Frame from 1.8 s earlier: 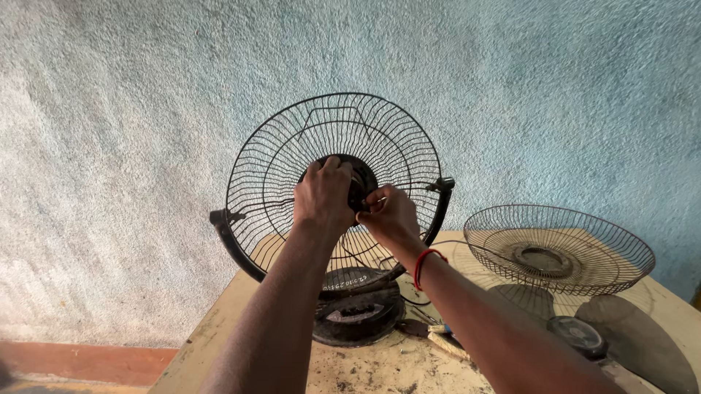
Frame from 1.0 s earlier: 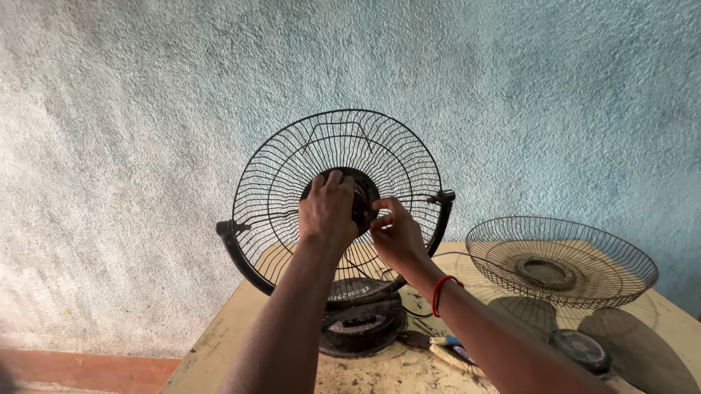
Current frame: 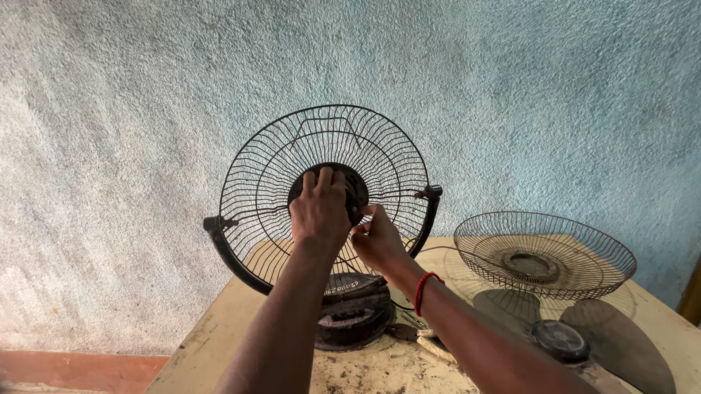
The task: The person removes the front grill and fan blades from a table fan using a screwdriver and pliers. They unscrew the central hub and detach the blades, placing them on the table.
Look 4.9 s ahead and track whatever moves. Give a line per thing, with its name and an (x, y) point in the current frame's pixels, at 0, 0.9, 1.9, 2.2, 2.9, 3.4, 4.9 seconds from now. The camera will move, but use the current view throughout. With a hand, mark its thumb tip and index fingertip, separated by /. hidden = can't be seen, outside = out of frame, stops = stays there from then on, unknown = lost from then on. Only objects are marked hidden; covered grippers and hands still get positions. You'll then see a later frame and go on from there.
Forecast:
right hand: (356, 237)/(359, 213) (357, 210)/(360, 211) (356, 211)/(364, 218) (355, 213)/(361, 210) (359, 215)/(360, 208) (355, 214)/(360, 211) (352, 215)/(355, 210)

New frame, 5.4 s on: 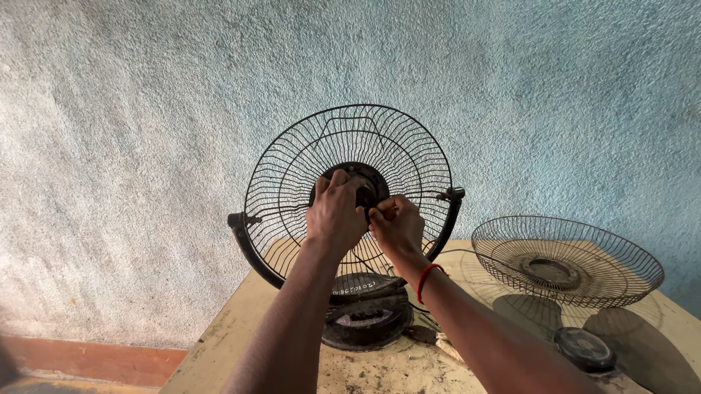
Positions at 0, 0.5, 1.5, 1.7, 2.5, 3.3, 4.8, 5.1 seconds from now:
right hand: (371, 211)/(376, 215) (372, 207)/(376, 211) (374, 212)/(372, 213) (372, 224)/(383, 220) (368, 207)/(383, 207) (383, 222)/(381, 224) (435, 317)/(433, 316) (400, 326)/(399, 323)

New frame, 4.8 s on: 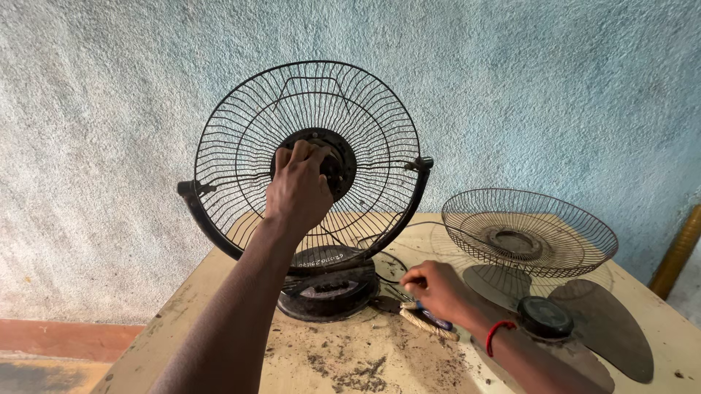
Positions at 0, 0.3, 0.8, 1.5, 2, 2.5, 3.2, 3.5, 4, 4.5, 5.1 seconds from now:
pliers with one blue and one cream handle: (410, 311) (410, 311) (410, 311) (396, 310) (395, 321) (363, 244) (320, 173) (323, 173) (316, 168) (306, 163) (299, 161)
left hand: (322, 183)/(324, 151) (321, 182)/(323, 148) (319, 183)/(322, 149) (318, 182)/(321, 150) (308, 193)/(318, 150) (300, 192)/(300, 145) (304, 205)/(305, 154) (293, 214)/(302, 156) (313, 191)/(320, 220) (309, 189)/(317, 214) (301, 186)/(308, 208)
right hand: (404, 290)/(402, 289) (368, 299)/(368, 297) (360, 274)/(360, 273) (414, 332)/(423, 302) (419, 334)/(434, 320) (397, 263)/(410, 276) (344, 183)/(332, 206) (346, 205)/(335, 207) (351, 203)/(345, 199) (341, 205)/(339, 204) (333, 201)/(336, 205)

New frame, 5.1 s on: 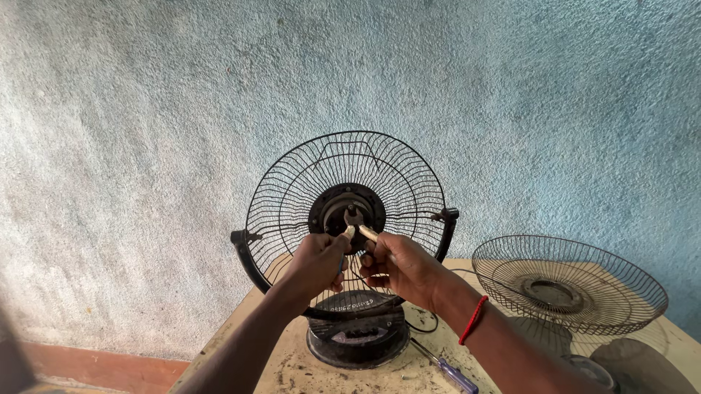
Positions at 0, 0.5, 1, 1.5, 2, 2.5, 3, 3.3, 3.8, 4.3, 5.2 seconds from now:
pliers with one blue and one cream handle: (357, 231) (356, 231) (357, 231) (358, 231) (359, 233) (363, 237) (368, 230) (378, 227) (429, 271) (471, 332) (455, 343)
left hand: (345, 237)/(350, 256) (343, 234)/(346, 255) (348, 231)/(350, 251) (335, 228)/(331, 240) (340, 219)/(337, 231) (328, 240)/(331, 204) (340, 237)/(346, 206) (334, 237)/(344, 206) (341, 222)/(351, 201) (346, 214)/(349, 205) (345, 213)/(349, 204)
right hand: (373, 250)/(377, 254) (374, 236)/(371, 253) (370, 236)/(363, 255) (370, 242)/(347, 246) (368, 243)/(350, 241) (367, 246)/(359, 252) (365, 262)/(385, 249) (402, 262)/(395, 214) (457, 294)/(449, 276) (494, 351)/(497, 336) (463, 360)/(480, 349)

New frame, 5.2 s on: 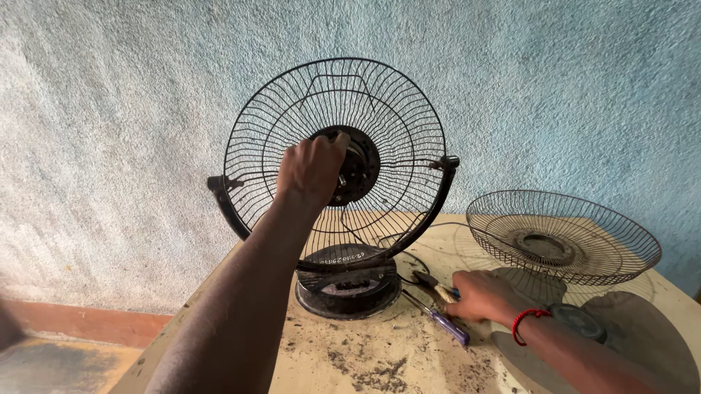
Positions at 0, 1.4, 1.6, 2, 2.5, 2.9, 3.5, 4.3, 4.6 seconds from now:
pliers with one blue and one cream handle: (442, 292) (402, 267) stops
left hand: (329, 159)/(333, 149) (320, 173)/(325, 144) (320, 173)/(326, 148) (321, 168)/(322, 149) (321, 167)/(322, 150) (317, 169)/(323, 147) (315, 169)/(327, 149) (317, 176)/(325, 153) (319, 173)/(328, 152)
right hand: (449, 309)/(467, 298) (342, 157)/(344, 148) (350, 155)/(348, 156) (344, 161)/(344, 161) (349, 154)/(342, 153) (346, 150)/(348, 153) (340, 160)/(351, 155) (341, 166)/(338, 152) (343, 164)/(349, 152)

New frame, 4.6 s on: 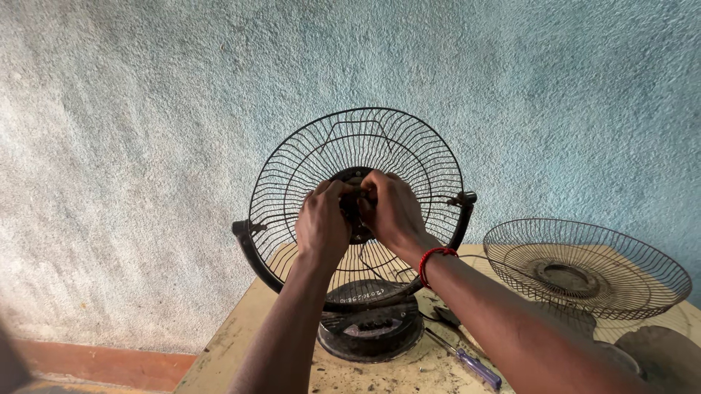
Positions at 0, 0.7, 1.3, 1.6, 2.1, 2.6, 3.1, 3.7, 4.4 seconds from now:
left hand: (339, 215)/(347, 194) (337, 217)/(346, 194) (341, 215)/(346, 195) (340, 219)/(346, 195) (339, 217)/(344, 193) (338, 220)/(345, 194) (339, 220)/(345, 193) (341, 229)/(345, 194) (341, 226)/(342, 195)

